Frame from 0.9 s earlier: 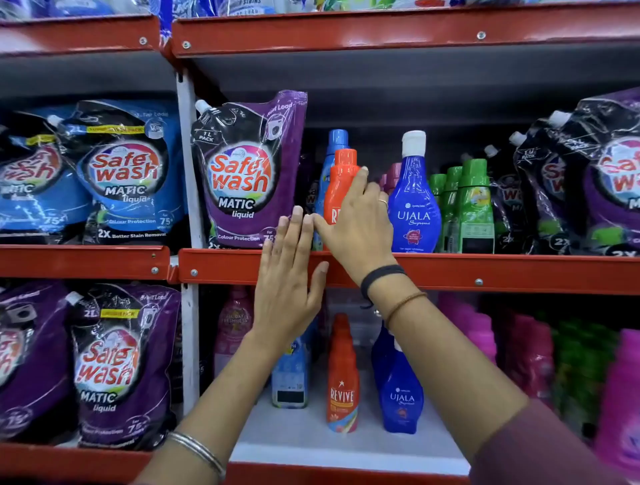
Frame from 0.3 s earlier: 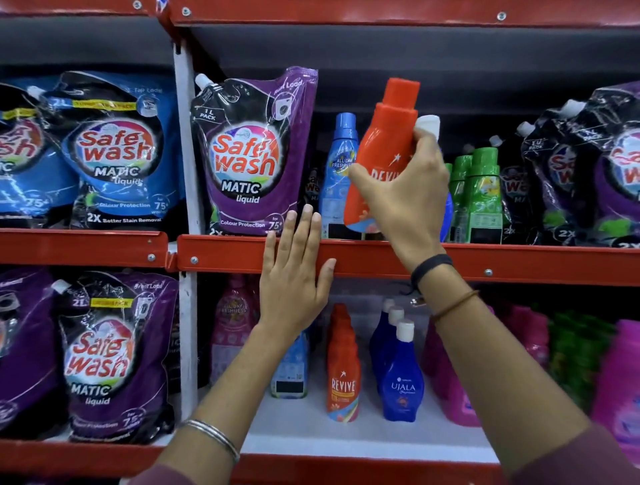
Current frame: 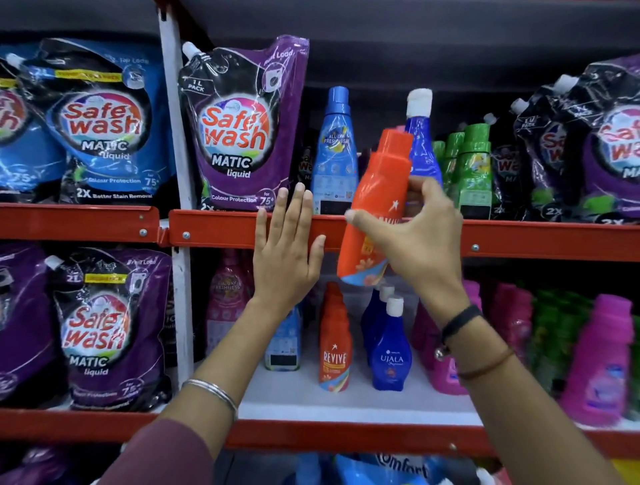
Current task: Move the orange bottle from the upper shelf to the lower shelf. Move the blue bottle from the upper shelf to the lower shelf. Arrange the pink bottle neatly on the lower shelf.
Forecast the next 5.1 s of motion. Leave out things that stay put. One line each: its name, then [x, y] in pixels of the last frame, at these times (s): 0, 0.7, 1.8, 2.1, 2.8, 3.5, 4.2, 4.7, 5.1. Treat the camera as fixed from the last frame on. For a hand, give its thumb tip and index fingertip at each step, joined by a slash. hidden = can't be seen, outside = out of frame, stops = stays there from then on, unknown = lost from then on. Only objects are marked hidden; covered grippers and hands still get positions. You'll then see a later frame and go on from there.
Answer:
orange Revive bottle: [376, 208] [337, 362] [343, 375] stops
blue Ujala bottle with white cap: [421, 155] [421, 155] [421, 155] [416, 158] [507, 163] [409, 354] [401, 366] stops
left hand: [317, 231]/[303, 192] [317, 232]/[304, 193] [372, 223]/[355, 184] [372, 226]/[356, 188] [372, 224]/[356, 188] [371, 225]/[354, 187] [373, 225]/[358, 188] [433, 220]/[418, 180] [433, 221]/[419, 181]
right hand: [346, 209]/[392, 177] [316, 366]/[351, 342] [413, 176]/[454, 156] [381, 184]/[441, 157] [446, 189]/[515, 166] [385, 373]/[424, 349] [400, 375]/[440, 364] [579, 342]/[634, 342] [579, 357]/[626, 360]

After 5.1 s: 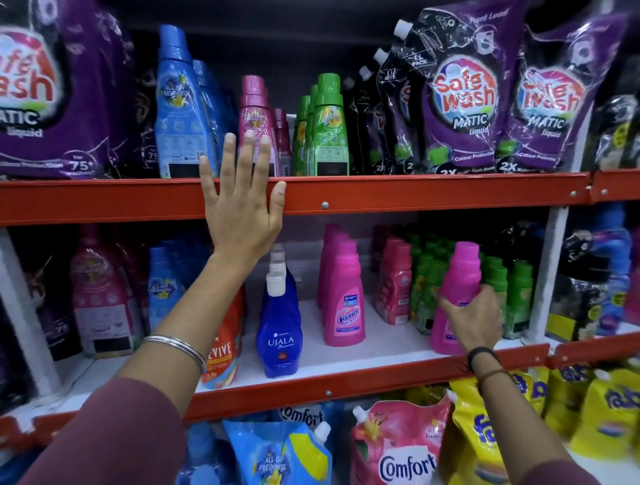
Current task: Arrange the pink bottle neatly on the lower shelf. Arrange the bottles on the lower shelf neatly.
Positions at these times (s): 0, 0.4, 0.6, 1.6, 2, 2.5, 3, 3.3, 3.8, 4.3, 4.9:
orange Revive bottle: [221, 352] [221, 352] [221, 352] [221, 352] [221, 352] [221, 352] [221, 352] [221, 352] [221, 352] [221, 352] [213, 340]
pink Vanish bottle: [457, 298] [393, 292] [362, 299] [356, 309] stops
left hand: [279, 179]/[260, 136] [279, 179]/[260, 138] [280, 179]/[260, 139] [344, 284]/[332, 250] [337, 322]/[338, 304] [331, 322]/[338, 302] [324, 328]/[331, 310] [267, 341]/[263, 315] [251, 330]/[266, 315] [179, 358]/[187, 326] [162, 339]/[196, 319]
right hand: [438, 298]/[473, 296] [375, 292]/[415, 281] [345, 299]/[383, 289] [394, 295]/[379, 296] [403, 314]/[378, 315] [398, 317]/[374, 317] [403, 326]/[381, 323] [326, 336]/[310, 321] [322, 328]/[300, 325] [259, 353]/[255, 331] [247, 336]/[231, 336]

